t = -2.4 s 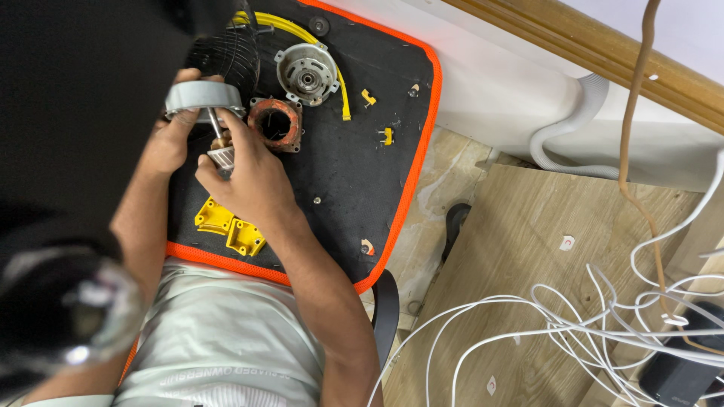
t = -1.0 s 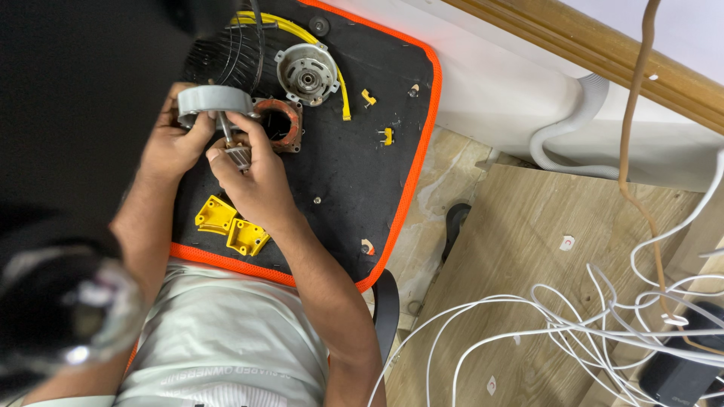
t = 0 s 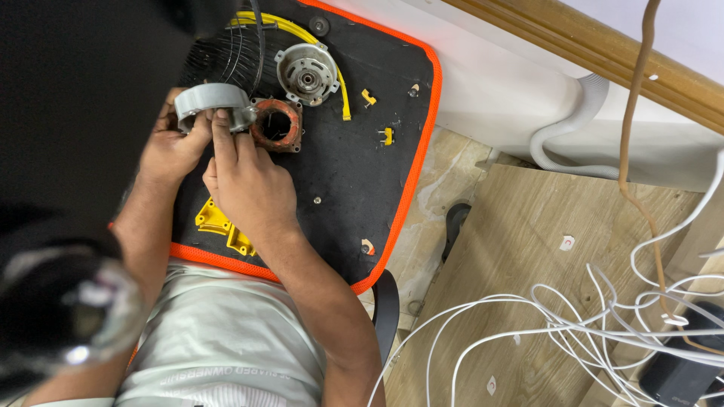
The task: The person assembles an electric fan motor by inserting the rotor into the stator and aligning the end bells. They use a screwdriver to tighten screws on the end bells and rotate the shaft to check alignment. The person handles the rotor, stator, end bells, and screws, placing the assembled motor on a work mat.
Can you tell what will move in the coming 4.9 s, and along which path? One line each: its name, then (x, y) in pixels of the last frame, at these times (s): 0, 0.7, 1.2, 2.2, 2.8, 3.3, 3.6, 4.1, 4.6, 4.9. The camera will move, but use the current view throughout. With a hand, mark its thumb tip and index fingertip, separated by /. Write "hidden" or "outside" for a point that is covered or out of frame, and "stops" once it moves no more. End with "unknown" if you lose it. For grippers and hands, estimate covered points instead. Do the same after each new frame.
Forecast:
grey motor end bell: (212, 102) (198, 101) (199, 102) (203, 105) (209, 107) (210, 110) (208, 113) (213, 114) (216, 118) (222, 115)
rotor with steel shaft: hidden (222, 154) (226, 151) (228, 152) (234, 157) (221, 130) (230, 173) (236, 170) (237, 171) (248, 157)
left hand: (213, 114)/(207, 105) (204, 112)/(199, 105) (199, 112)/(196, 105) (202, 112)/(201, 103) (207, 121)/(201, 113) (208, 127)/(199, 117) (204, 128)/(198, 115) (212, 128)/(204, 102) (217, 129)/(207, 107) (217, 131)/(207, 110)
right hand: (219, 156)/(223, 108) (203, 149)/(199, 147) (207, 147)/(210, 135) (214, 149)/(212, 127) (217, 153)/(226, 131) (213, 150)/(230, 126) (229, 147)/(218, 133) (229, 143)/(224, 135) (228, 146)/(227, 139) (230, 147)/(236, 134)

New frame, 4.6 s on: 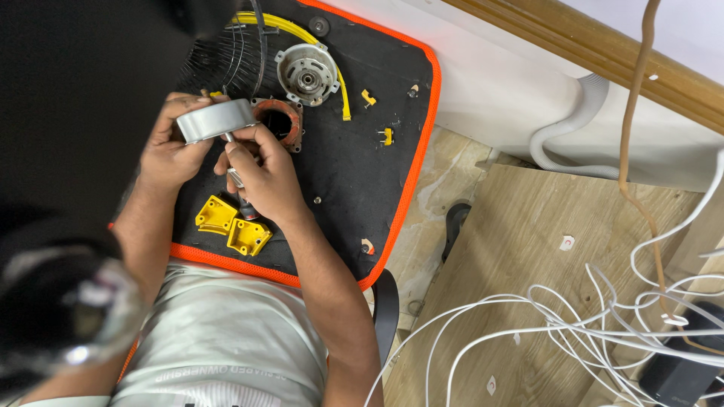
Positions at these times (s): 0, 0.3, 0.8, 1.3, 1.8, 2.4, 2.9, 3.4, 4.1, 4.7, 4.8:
grey motor end bell: (216, 120) (222, 117) (214, 123) (213, 120) (217, 112) (217, 110) (216, 113) (216, 120) (221, 143) (202, 111) (199, 99)
rotor with steel shaft: (236, 173) (248, 159) (239, 165) (231, 179) (242, 155) (245, 154) (237, 156) (245, 163) (257, 175) (236, 166) (231, 157)
left hand: (217, 131)/(207, 109) (217, 133)/(207, 112) (211, 140)/(204, 110) (208, 138)/(203, 111) (212, 127)/(208, 101) (214, 125)/(210, 101) (214, 128)/(208, 105) (210, 148)/(204, 92) (199, 131)/(206, 127) (173, 89)/(218, 77) (183, 89)/(220, 73)
right hand: (228, 148)/(226, 141) (230, 149)/(235, 136) (212, 160)/(223, 141) (221, 154)/(219, 138) (225, 144)/(230, 128) (224, 144)/(226, 124) (222, 144)/(230, 124) (220, 160)/(229, 129) (230, 168)/(231, 150) (226, 133)/(217, 120) (220, 122)/(213, 110)

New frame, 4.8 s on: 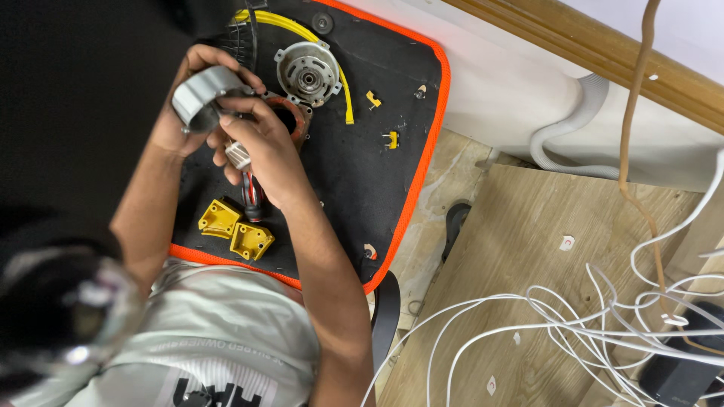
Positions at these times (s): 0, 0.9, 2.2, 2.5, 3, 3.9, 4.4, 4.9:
grey motor end bell: (207, 96) (211, 101) (234, 90) (236, 92) (238, 111) stops
rotor with steel shaft: (238, 154) (247, 147) (263, 139) (263, 142) (269, 159) (256, 160) (272, 161) (249, 166)
left hand: (191, 85)/(228, 70) (189, 64)/(225, 75) (194, 94)/(249, 66) (194, 98)/(249, 74) (214, 119)/(253, 76) (207, 109)/(247, 86) (220, 135)/(242, 68) (210, 116)/(245, 86)
right hand: (227, 119)/(220, 106) (219, 136)/(223, 113) (239, 123)/(243, 102) (240, 126)/(246, 106) (239, 158)/(244, 126) (234, 155)/(241, 113) (249, 154)/(243, 126) (236, 154)/(237, 131)

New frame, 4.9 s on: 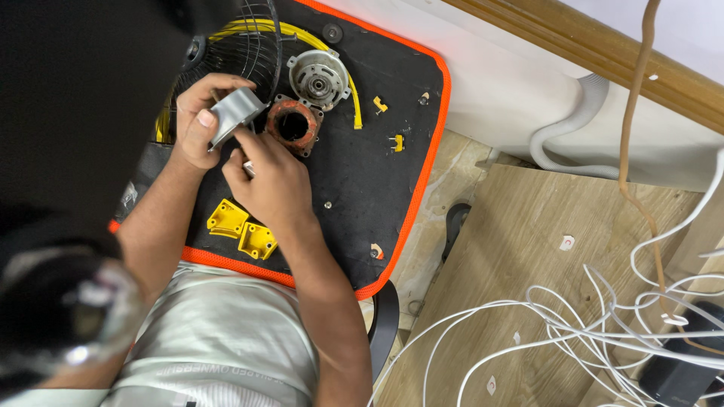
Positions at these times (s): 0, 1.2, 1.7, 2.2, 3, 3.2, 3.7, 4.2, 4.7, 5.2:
grey motor end bell: (234, 114) (203, 104) (201, 102) (204, 103) (207, 102) (207, 101) (203, 102) (202, 101) stops
rotor with steel shaft: (249, 166) (236, 150) (239, 139) (244, 141) (247, 136) (245, 135) (242, 137) (238, 140) stops
left hand: (210, 117)/(245, 87) (170, 104)/(211, 75) (166, 108)/(212, 72) (160, 115)/(213, 75) (181, 95)/(217, 73) (173, 93)/(216, 72) (166, 102)/(215, 73) (165, 106)/(214, 73) (171, 102)/(213, 72) (163, 109)/(209, 71)
right hand: (236, 154)/(236, 131) (220, 162)/(230, 131) (229, 150)/(235, 120) (217, 152)/(248, 114) (228, 151)/(260, 115) (225, 152)/(255, 113) (221, 154)/(253, 109) (213, 162)/(245, 114) stops

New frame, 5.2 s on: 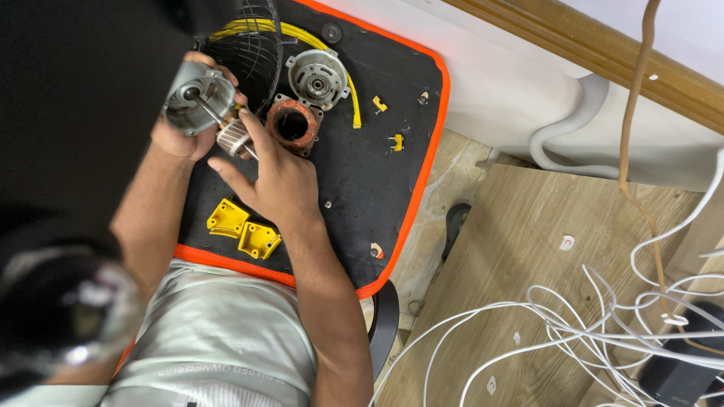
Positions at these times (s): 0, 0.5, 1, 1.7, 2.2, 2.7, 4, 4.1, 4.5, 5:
screwdriver with red and black handle: (253, 121) (253, 121) (253, 121) (253, 121) (253, 121) (253, 121) (253, 121) (253, 121) (252, 115) (270, 153)
left hand: (162, 109)/(208, 71) (163, 114)/(207, 69) (157, 104)/(209, 70) (152, 99)/(208, 68) (157, 102)/(210, 71) (176, 76)/(219, 68) (171, 91)/(212, 68) stops
right hand: (214, 164)/(246, 111) (216, 162)/(249, 108) (217, 163)/(253, 109) (227, 147)/(225, 119) (228, 148)/(227, 119) (228, 150)/(246, 112) (234, 149)/(261, 115) (242, 147)/(262, 112) (261, 151)/(268, 114) (263, 162)/(267, 115)

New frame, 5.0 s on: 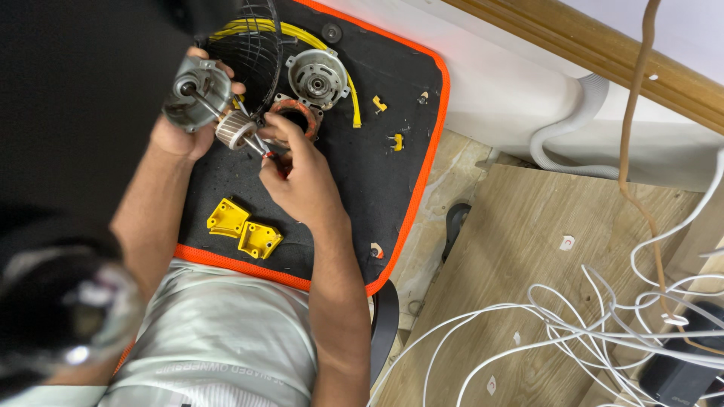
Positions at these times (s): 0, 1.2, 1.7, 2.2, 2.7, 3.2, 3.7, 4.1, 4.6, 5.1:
grey motor end bell: (197, 93) (226, 100) (240, 108) (250, 101) (245, 109) (244, 129) (242, 136) (246, 120) (241, 110) (223, 119)
rotor with steel shaft: (235, 129) (284, 114) (293, 98) (274, 77) (271, 81) (276, 86) (258, 86) (253, 80) (235, 123) (256, 100)
screwdriver with red and black handle: (267, 151) (322, 129) (316, 133) (302, 135) (295, 144) (283, 145) (282, 141) (285, 134) (283, 123) (273, 114)
left hand: (171, 94)/(204, 65) (198, 88)/(221, 41) (222, 106)/(244, 66) (220, 101)/(231, 89) (225, 119)/(245, 97) (236, 147)/(244, 89) (239, 164)/(246, 62) (232, 125)/(244, 60) (224, 109)/(243, 60) (193, 121)/(250, 73)
right hand: (263, 161)/(267, 114) (301, 125)/(304, 112) (287, 133)/(316, 94) (265, 141)/(297, 102) (261, 147)/(283, 109) (266, 159)/(279, 126) (265, 159)/(273, 125) (255, 139)/(276, 107) (251, 124)/(276, 96) (218, 139)/(267, 91)

